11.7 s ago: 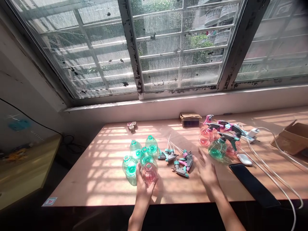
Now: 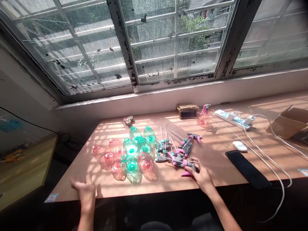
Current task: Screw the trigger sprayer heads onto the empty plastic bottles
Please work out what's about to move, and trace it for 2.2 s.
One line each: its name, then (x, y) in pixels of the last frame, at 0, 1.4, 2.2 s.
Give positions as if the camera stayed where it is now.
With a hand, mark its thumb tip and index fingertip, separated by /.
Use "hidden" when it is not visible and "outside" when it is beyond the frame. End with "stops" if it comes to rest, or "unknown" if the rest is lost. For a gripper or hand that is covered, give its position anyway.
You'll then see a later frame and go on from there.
pink and grey sprayer head: (190, 167) (193, 203) (207, 168)
left hand: (96, 168)/(89, 163) (170, 178)/(167, 164) (168, 185)/(174, 179)
right hand: (187, 165)/(189, 161) (194, 190)/(186, 197) (206, 161)/(206, 161)

